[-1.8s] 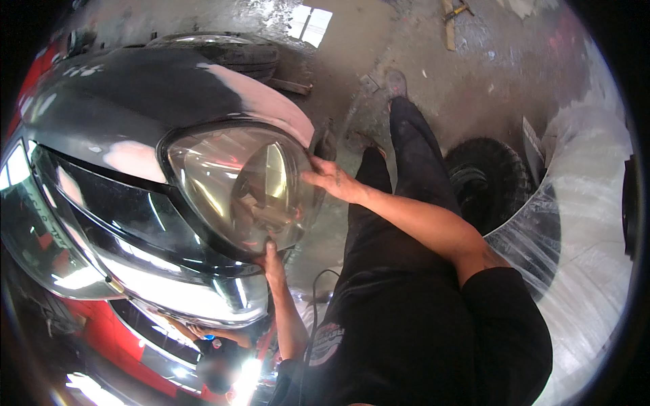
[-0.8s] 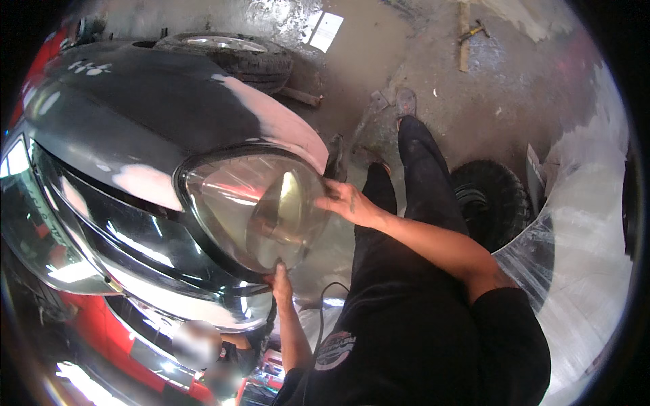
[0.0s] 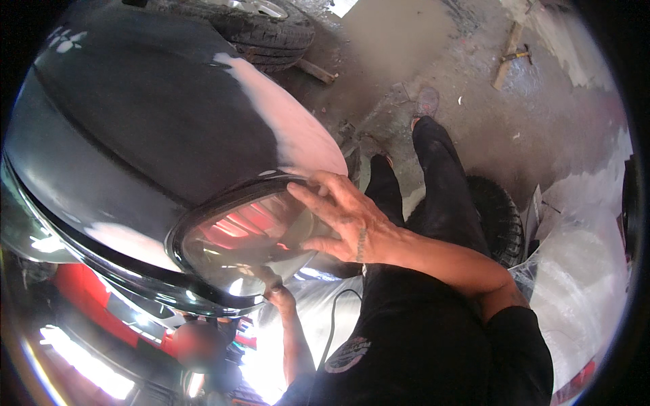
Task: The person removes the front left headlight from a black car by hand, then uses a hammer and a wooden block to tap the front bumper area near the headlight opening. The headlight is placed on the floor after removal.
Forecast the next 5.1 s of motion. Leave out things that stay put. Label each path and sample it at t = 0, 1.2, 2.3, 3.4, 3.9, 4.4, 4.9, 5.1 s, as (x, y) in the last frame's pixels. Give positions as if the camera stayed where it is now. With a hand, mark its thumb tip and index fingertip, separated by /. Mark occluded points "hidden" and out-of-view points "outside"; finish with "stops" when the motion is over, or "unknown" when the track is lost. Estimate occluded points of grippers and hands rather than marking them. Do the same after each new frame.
car headlight assembly: (249, 235) (272, 248) (254, 234) (256, 220) (260, 218) (261, 215) (269, 216) (269, 221)
left hand: (269, 286)/(279, 279) (278, 290)/(283, 284) (276, 283)/(278, 277) (278, 271)/(265, 257) (277, 265)/(262, 250) (278, 262)/(257, 245) (279, 262)/(267, 245) (280, 270)/(274, 248)
right hand: (308, 247)/(289, 190) (309, 262)/(273, 182) (301, 256)/(287, 189) (299, 247)/(298, 181) (300, 242)/(310, 182) (300, 243)/(312, 184) (300, 237)/(313, 181) (299, 232)/(312, 177)

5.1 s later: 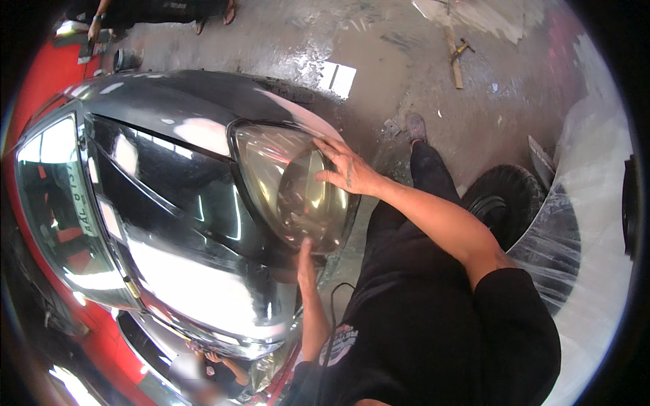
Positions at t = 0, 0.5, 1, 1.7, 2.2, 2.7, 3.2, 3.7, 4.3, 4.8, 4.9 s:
left hand: (309, 239)/(304, 230) (302, 231)/(306, 227) (300, 230)/(304, 223) (302, 236)/(304, 230) (308, 234)/(312, 227) (302, 234)/(311, 224) (303, 237)/(313, 227) (304, 236)/(315, 219) (306, 231)/(319, 219) (306, 234)/(315, 219) (305, 233)/(315, 223)
right hand: (315, 180)/(317, 139) (313, 173)/(316, 135) (311, 171)/(316, 134) (315, 176)/(318, 139) (314, 169)/(320, 134) (306, 170)/(302, 126) (302, 163)/(312, 125) (297, 165)/(308, 124) (319, 167)/(333, 147) (330, 176)/(321, 161) (329, 166)/(332, 158)

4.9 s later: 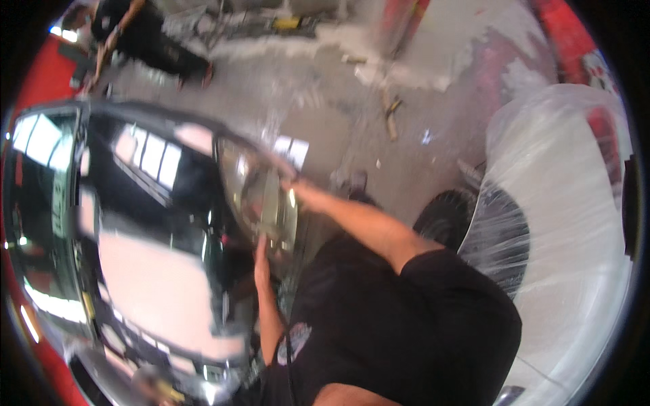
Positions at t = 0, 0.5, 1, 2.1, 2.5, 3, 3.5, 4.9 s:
car headlight assembly: (259, 193) (257, 199) (261, 205) (264, 204) (268, 205) (269, 209) (289, 212) (361, 146)
left hand: (262, 240)/(270, 238) (263, 237)/(270, 240) (269, 245)/(269, 247) (272, 250)/(270, 251) (276, 249)/(265, 246) (285, 252)/(266, 250) (303, 261)/(265, 267) (353, 202)/(307, 177)
right hand: (282, 184)/(284, 189) (280, 183)/(289, 185) (287, 190)/(294, 195) (298, 183)/(298, 193) (299, 181)/(295, 191) (299, 181)/(294, 189) (321, 185)/(314, 193) (396, 147)/(381, 154)

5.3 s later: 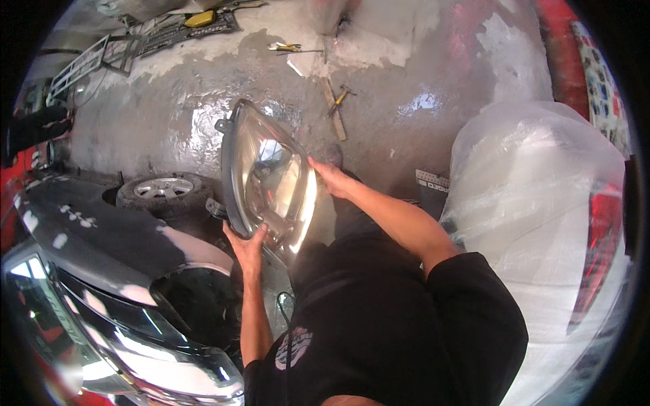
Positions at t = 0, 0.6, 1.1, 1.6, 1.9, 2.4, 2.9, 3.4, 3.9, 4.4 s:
car headlight assembly: (269, 178) (259, 99) (273, 70) (265, 62) stops
yellow-handled hammer: (340, 99) (340, 99) (340, 99) (340, 99) (340, 99) (345, 105) (346, 102) (372, 105) (337, 112) (326, 128)
long wooden block: (334, 110) (334, 110) (334, 110) (334, 110) (334, 110) (338, 111) (340, 112) (365, 107) (341, 123) (329, 130)
left hand: (263, 227)/(228, 220) (241, 114)/(221, 122) (262, 69)/(242, 70) (263, 66)/(239, 68) (266, 65)/(244, 68) (260, 66)/(243, 66) (259, 91)/(247, 92) (330, 196)/(326, 186) (362, 227)/(367, 232) (364, 243)/(369, 237)
right hand: (308, 159)/(304, 168) (295, 82)/(296, 90) (299, 67)/(299, 81) (282, 57)/(290, 64) (282, 60)/(293, 65) (333, 116)/(345, 109) (333, 114)/(343, 109) (358, 107)/(358, 103) (322, 127)/(327, 123) (315, 144)/(315, 131)

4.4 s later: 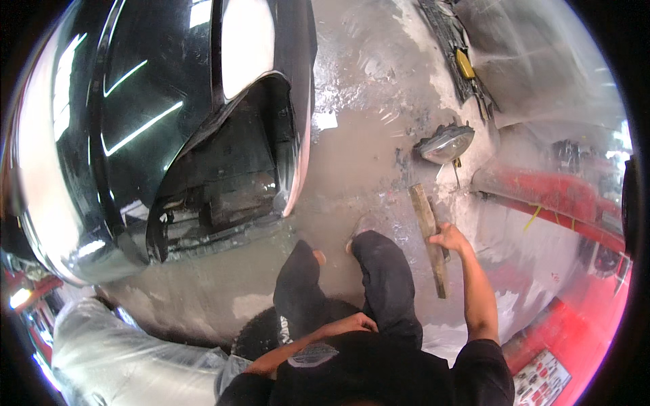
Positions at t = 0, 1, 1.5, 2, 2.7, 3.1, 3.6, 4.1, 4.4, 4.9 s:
left hand: (373, 334)/(378, 333) (258, 94)/(260, 88) (250, 122)/(256, 107) (280, 121)/(273, 112) (275, 113)/(268, 108) (277, 112)/(270, 115) (278, 109)/(272, 117) (283, 110)/(276, 113) (283, 107)/(278, 110) (285, 144)/(279, 131)
right hand: (429, 240)/(434, 233) (386, 193)/(387, 195) (381, 194)/(383, 193) stops

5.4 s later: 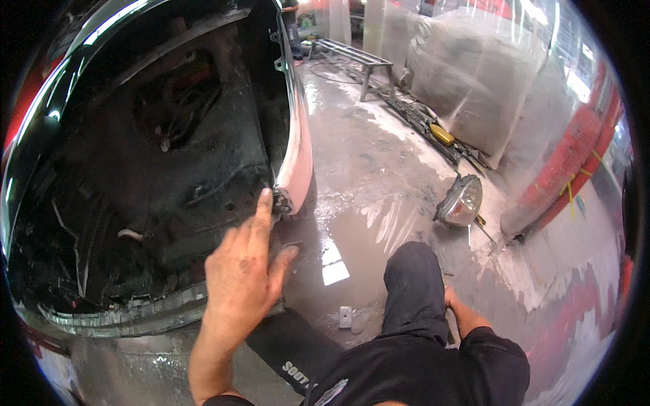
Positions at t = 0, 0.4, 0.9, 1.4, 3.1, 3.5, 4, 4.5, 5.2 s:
yellow-handled hammer: hidden (470, 257) (463, 224) (401, 221) (389, 196) (398, 177) (376, 191) (372, 167) (353, 167)
long wooden block: (452, 325) (461, 269) (439, 222) (383, 214) (330, 222) (325, 206) (295, 182) (286, 178) (288, 178)
left hand: (286, 253)/(261, 195) (299, 263)/(284, 231) (290, 257)/(287, 240) (283, 258)/(278, 242) (372, 282)/(344, 272) (347, 287)/(315, 249) (302, 271)/(278, 220) (295, 269)/(263, 228) (299, 267)/(276, 214)
right hand: (432, 296)/(436, 290) (458, 265)/(470, 255) (451, 205)/(452, 200) (387, 214)/(391, 199) (394, 228)/(387, 190) (398, 213)/(390, 184) (390, 221)/(384, 190) (383, 208)/(376, 177) (373, 204)/(363, 180)

